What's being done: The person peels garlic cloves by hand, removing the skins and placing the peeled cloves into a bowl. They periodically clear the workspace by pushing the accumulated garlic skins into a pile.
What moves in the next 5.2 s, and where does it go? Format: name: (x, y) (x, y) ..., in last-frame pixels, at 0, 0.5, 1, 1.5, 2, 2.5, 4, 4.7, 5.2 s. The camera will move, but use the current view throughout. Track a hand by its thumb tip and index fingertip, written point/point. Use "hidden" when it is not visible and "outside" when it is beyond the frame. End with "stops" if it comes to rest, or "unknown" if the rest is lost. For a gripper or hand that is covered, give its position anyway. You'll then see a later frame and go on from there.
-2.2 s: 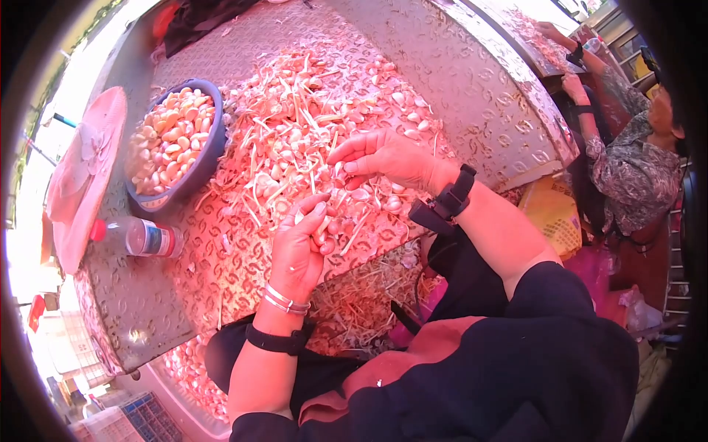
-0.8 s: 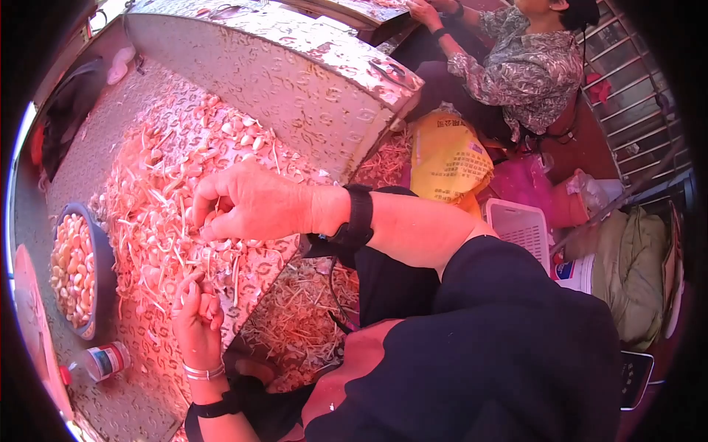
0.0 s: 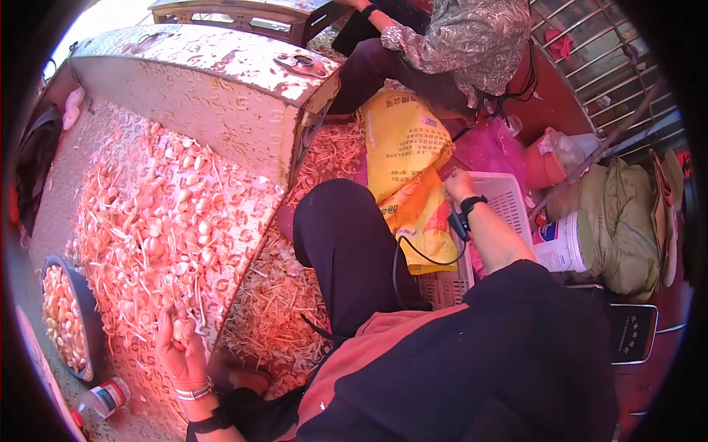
yellow woven sack: (409, 171) (399, 154) (385, 150) (350, 154) (343, 156) stops
handful of peeled garlic cloves: (183, 329) (185, 325) (194, 319) (193, 314) (155, 331) (147, 345) (135, 354) (167, 336) (158, 341)
garlic clove: hidden hidden hidden hidden hidden hidden (96, 344) (144, 314) (139, 319)
left hand: (164, 319)/(169, 305) (169, 317)/(172, 301) (176, 309)/(178, 294) (178, 308)/(181, 294) (138, 314)/(144, 306) (129, 334)/(132, 322) (109, 343)/(108, 328) (152, 319)/(154, 310) (137, 323)/(141, 321)
right hand: (447, 181)/(447, 178) (370, 202)/(366, 197) (365, 196)/(366, 181) (358, 211)/(353, 209) (257, 163)/(246, 152) (196, 207)/(187, 208) (83, 343)/(82, 336) (141, 320)/(141, 315) (143, 323)/(139, 318)

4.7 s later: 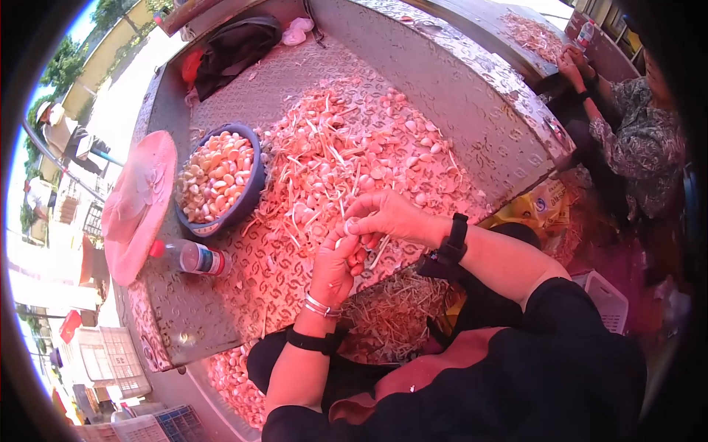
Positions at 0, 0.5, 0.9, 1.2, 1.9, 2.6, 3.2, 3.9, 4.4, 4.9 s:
handful of peeled garlic cloves: (354, 254) (344, 253) (338, 253) (336, 249) (337, 246) (340, 243) (344, 247) (355, 250) (350, 245) (344, 240)
garlic clove: (351, 225) (343, 226) (340, 226) (340, 215) (343, 209) (336, 212) (332, 224) hidden hidden hidden
left hand: (354, 234)/(357, 228) (337, 227)/(340, 228) (331, 226)/(333, 228) (329, 223)/(333, 222) (329, 223)/(332, 220) (330, 216)/(338, 213) (341, 224)/(344, 219) (354, 230)/(354, 229) (358, 230)/(357, 228) (347, 224)/(347, 216)
right hand: (351, 228)/(347, 224) (349, 231)/(343, 225) (345, 223)/(338, 223) (346, 210)/(340, 210) (345, 207)/(340, 211) (348, 211)/(348, 209) (344, 211)/(347, 207) (350, 228)/(352, 223) (354, 234)/(353, 223) (346, 185)/(345, 194)

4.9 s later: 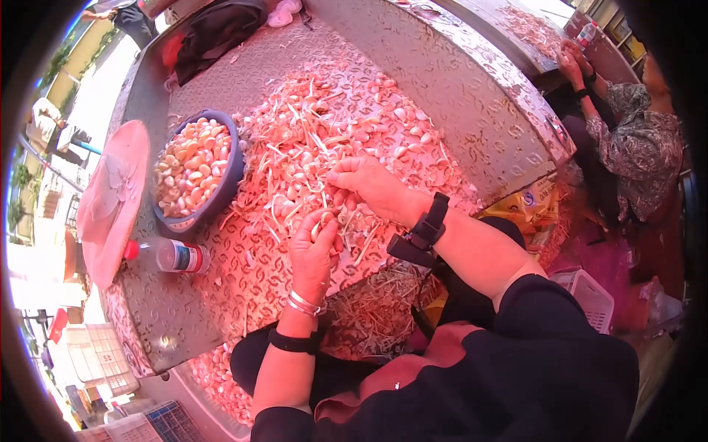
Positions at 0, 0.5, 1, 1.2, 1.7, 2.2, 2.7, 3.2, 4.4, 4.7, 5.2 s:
yellow woven sack: (524, 207) (524, 207) (524, 207) (524, 207) (524, 207) (524, 207) (524, 207) (524, 207) (536, 216) (526, 207) (526, 207)
handful of peeled garlic cloves: (327, 238) (318, 240) (294, 257) (224, 327) hidden hidden hidden hidden hidden hidden hidden
left hand: (331, 221)/(330, 211) (298, 219)/(315, 211) (276, 234)/(287, 233) (199, 306)/(210, 304) (208, 395)/(209, 393) (214, 375)/(212, 376) (312, 243)/(306, 228) (304, 236)/(309, 231) (343, 262)/(342, 243) (343, 263)/(342, 243) (329, 263)/(324, 252)
right hand: (330, 178)/(328, 188) (353, 180)/(333, 168) (354, 184)/(342, 178) (358, 165)/(349, 162) (352, 170)/(341, 163) (352, 165)/(342, 161) (341, 200)/(321, 193) (317, 233)/(298, 230) (546, 266)/(544, 264) (552, 260)/(553, 257) unknown

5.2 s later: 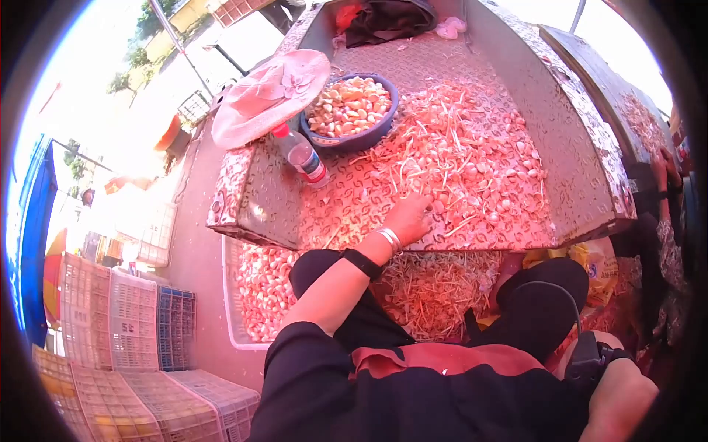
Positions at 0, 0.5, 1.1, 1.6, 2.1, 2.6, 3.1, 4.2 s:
garlic clove: hidden hidden hidden hidden hidden (497, 180) (454, 184) (446, 187)
left hand: (431, 218)/(431, 209) (431, 228)/(432, 219) (397, 213)/(388, 199) (424, 199)/(407, 181) (425, 211)/(422, 208) (452, 197)/(453, 193) (451, 188)/(449, 183) (438, 182)/(448, 182)

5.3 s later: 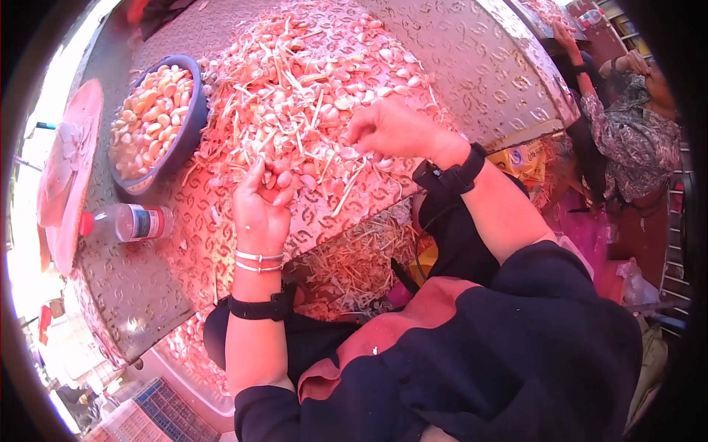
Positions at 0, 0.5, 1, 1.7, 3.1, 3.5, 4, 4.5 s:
garlic clove: (269, 180) (295, 184) hidden hidden hidden hidden hidden hidden
garlic clove: hidden (340, 123) (304, 166) (273, 184) hidden hidden hidden hidden
left hand: (262, 161)/(272, 154) (294, 165)/(299, 154) (307, 164)/(306, 152) (260, 156)/(265, 153) (321, 171)/(327, 161) (305, 169)/(313, 168) (313, 169)/(315, 162) (303, 167)/(312, 157)
right hand: (360, 167)/(355, 161) (353, 138)/(344, 131) (317, 165)/(313, 165) (377, 197)/(373, 192) (337, 168)/(331, 159) (329, 186)/(322, 174) (326, 171)/(325, 160) (322, 167)/(318, 164)

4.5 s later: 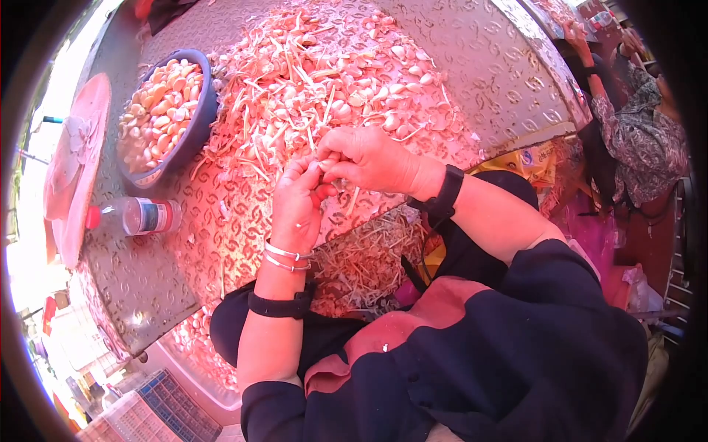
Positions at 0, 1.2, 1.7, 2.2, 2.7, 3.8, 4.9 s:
garlic clove: (327, 164) (325, 161) (311, 161) (302, 177) hidden hidden hidden
garlic clove: hidden hidden hidden hidden hidden (344, 159) (321, 150)
left hand: (314, 163)/(323, 153) (317, 158)/(324, 147) (312, 158)/(315, 142) (303, 162)/(306, 143) (297, 154)/(299, 146) (287, 157)/(293, 149) (306, 150)/(311, 137)
right hand: (333, 163)/(329, 160) (332, 162)/(331, 156) (325, 150)/(321, 145) (326, 117)/(318, 119) (318, 137)/(309, 136) (350, 159)/(338, 156) (327, 143)/(327, 160)

